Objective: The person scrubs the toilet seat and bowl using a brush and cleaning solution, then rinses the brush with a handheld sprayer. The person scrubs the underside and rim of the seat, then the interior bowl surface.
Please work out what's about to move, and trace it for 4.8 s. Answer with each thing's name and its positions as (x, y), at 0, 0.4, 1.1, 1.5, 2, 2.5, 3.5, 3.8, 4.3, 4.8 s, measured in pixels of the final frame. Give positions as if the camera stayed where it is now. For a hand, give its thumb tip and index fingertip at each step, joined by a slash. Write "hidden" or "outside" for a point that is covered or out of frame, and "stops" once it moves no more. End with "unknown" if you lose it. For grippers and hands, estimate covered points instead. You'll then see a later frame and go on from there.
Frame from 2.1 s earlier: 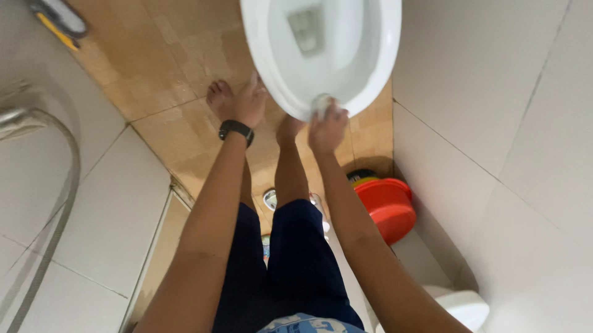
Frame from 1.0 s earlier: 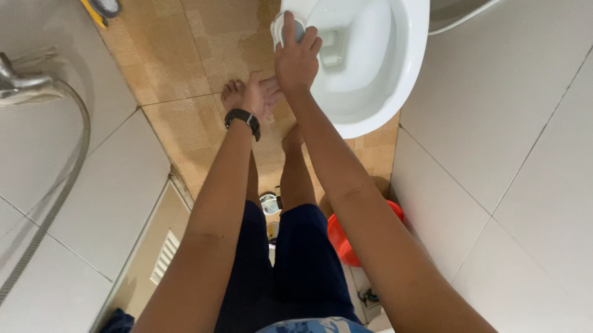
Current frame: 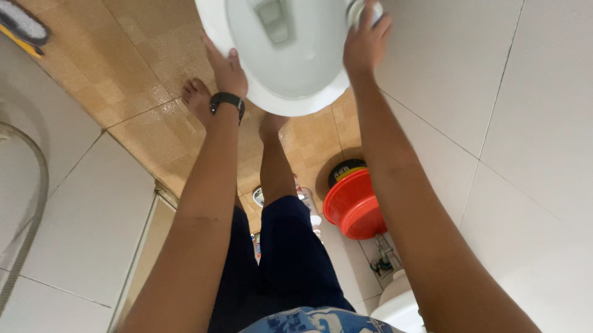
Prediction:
white and grey scrub brush: (363, 13) (364, 28) outside outside outside (246, 33) (340, 76) outside outside outside
left hand: (233, 54)/(200, 34) (229, 53)/(205, 31) (229, 53)/(209, 38) (231, 60)/(221, 46) (226, 88)/(227, 67) (209, 49)/(211, 36) (228, 54)/(208, 44) (228, 51)/(207, 46) (234, 53)/(210, 45) (212, 44)/outside
right hand: (353, 38)/(367, 11) (357, 38)/(377, 13) outside outside (216, 18)/outside (243, 62)/(250, 22) (337, 83)/(353, 61) (359, 7)/outside outside outside

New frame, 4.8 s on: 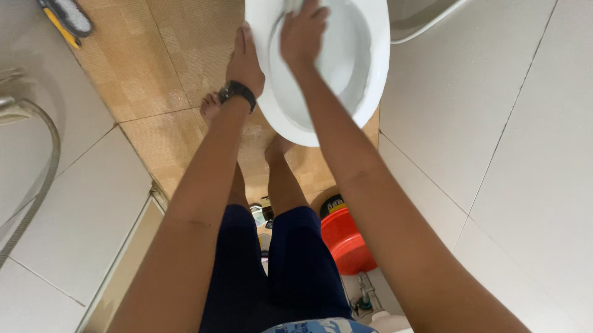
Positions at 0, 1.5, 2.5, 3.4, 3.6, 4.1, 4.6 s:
white and grey scrub brush: (295, 7) (299, 133) (392, 94) (292, 149) (353, 150) (392, 26) (289, 144)
left hand: (247, 72)/(241, 30) (271, 101)/(246, 83) (269, 106)/(247, 86) (232, 106)/(208, 98) (259, 111)/(250, 95) (261, 105)/(258, 98) (246, 110)/(245, 90)
right hand: (290, 16)/outside (299, 144)/(310, 123) (396, 82)/(411, 65) (303, 140)/(296, 134) (363, 144)/(364, 143) (400, 18)/(416, 4) (286, 152)/(295, 132)

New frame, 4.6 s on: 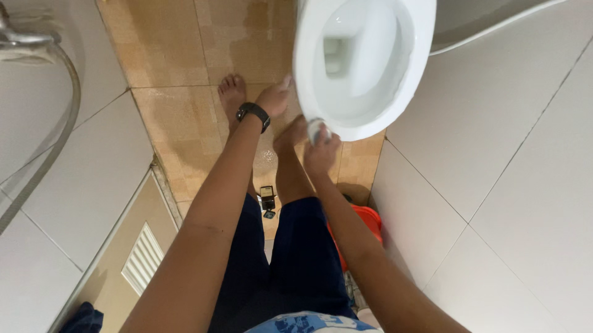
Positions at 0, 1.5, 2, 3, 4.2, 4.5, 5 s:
white and grey scrub brush: (318, 131) (421, 13) (342, 9) (372, 106) (402, 63) (387, 116) (403, 101)
left hand: (285, 91)/(285, 71) (303, 80)/(284, 51) (296, 78)/(289, 49) (353, 85)/(362, 66) (306, 75)/(307, 50) (303, 83)/(303, 48) (307, 86)/(309, 48)
right hand: (313, 139)/(327, 120) (409, 16)/(444, 8) (340, 28)/outside (365, 117)/(388, 98) (394, 82)/(417, 56) (383, 116)/(408, 102) (397, 108)/(424, 95)

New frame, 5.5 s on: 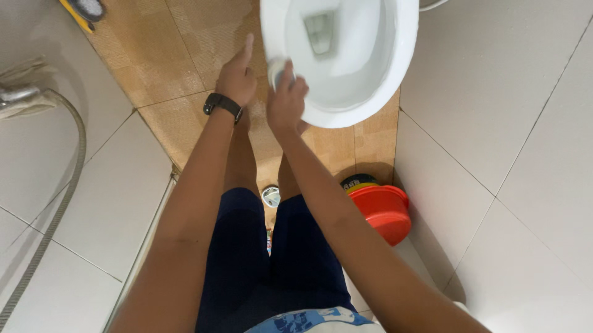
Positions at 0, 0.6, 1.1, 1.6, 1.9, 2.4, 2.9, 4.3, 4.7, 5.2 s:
white and grey scrub brush: (280, 74) (302, 104) (300, 58) outside (285, 88) (404, 33) (302, 115) (320, 113) (407, 69) (285, 105)
left hand: (250, 65)/(253, 29) (257, 67)/(254, 43) (271, 78)/(264, 48) (258, 68)/(255, 48) (247, 60)/(244, 43) (287, 83)/(289, 44) (269, 72)/(267, 40) (277, 86)/(271, 58) (277, 84)/(271, 55) (267, 71)/(266, 51)
right hand: (274, 89)/(291, 62) (304, 119)/(313, 91) unknown

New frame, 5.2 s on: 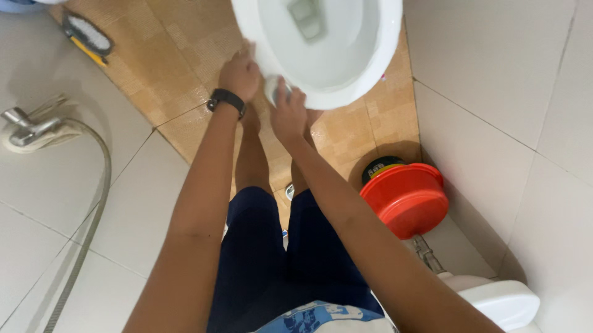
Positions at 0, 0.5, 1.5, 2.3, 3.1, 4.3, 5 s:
white and grey scrub brush: (277, 90) (254, 17) (336, 96) (297, 41) (292, 119) (292, 237) (263, 214)
left hand: (250, 59)/(246, 39) (213, 78)/(205, 62) (267, 74)/(258, 46) (219, 100)/(203, 69) (254, 101)/(260, 69) (273, 246)/(268, 217) (249, 224)/(251, 203)
right hand: (275, 102)/(282, 75) (256, 40)/(259, 4) (322, 102)/(344, 79) (288, 75)/(321, 30) (266, 156)/(348, 84) outside outside/(337, 307)

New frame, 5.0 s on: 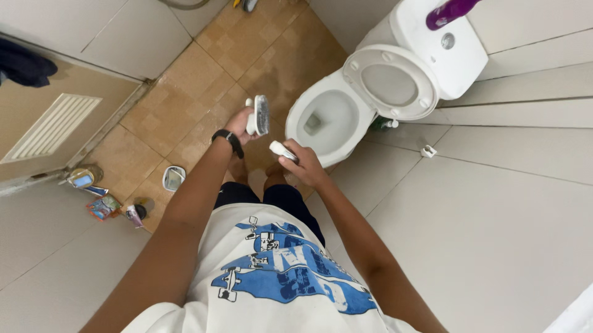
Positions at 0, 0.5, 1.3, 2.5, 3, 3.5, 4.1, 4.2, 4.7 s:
white and grey scrub brush: (258, 116) (258, 117) (247, 111) (238, 114) (243, 125) (249, 144) (252, 135) stops
white handheld bidet sprayer: (284, 153) (254, 150) (240, 147) (240, 147) (272, 153) (288, 166) (285, 165) (281, 169) (274, 165)
left hand: (254, 108)/(259, 107) (256, 129)/(257, 104) (243, 102)/(240, 96) (237, 115)/(233, 105) (239, 114)/(241, 112) (250, 143)/(238, 136) (248, 135)/(240, 129) (248, 135)/(239, 127) (250, 133)/(245, 122)
right hand: (282, 160)/(284, 152) (264, 150)/(263, 156) (246, 143)/(246, 151) (249, 141)/(249, 149) (270, 144)/(266, 150) (283, 152)/(276, 158) (278, 149)/(274, 156) (278, 150)/(274, 157) (270, 144)/(266, 152)

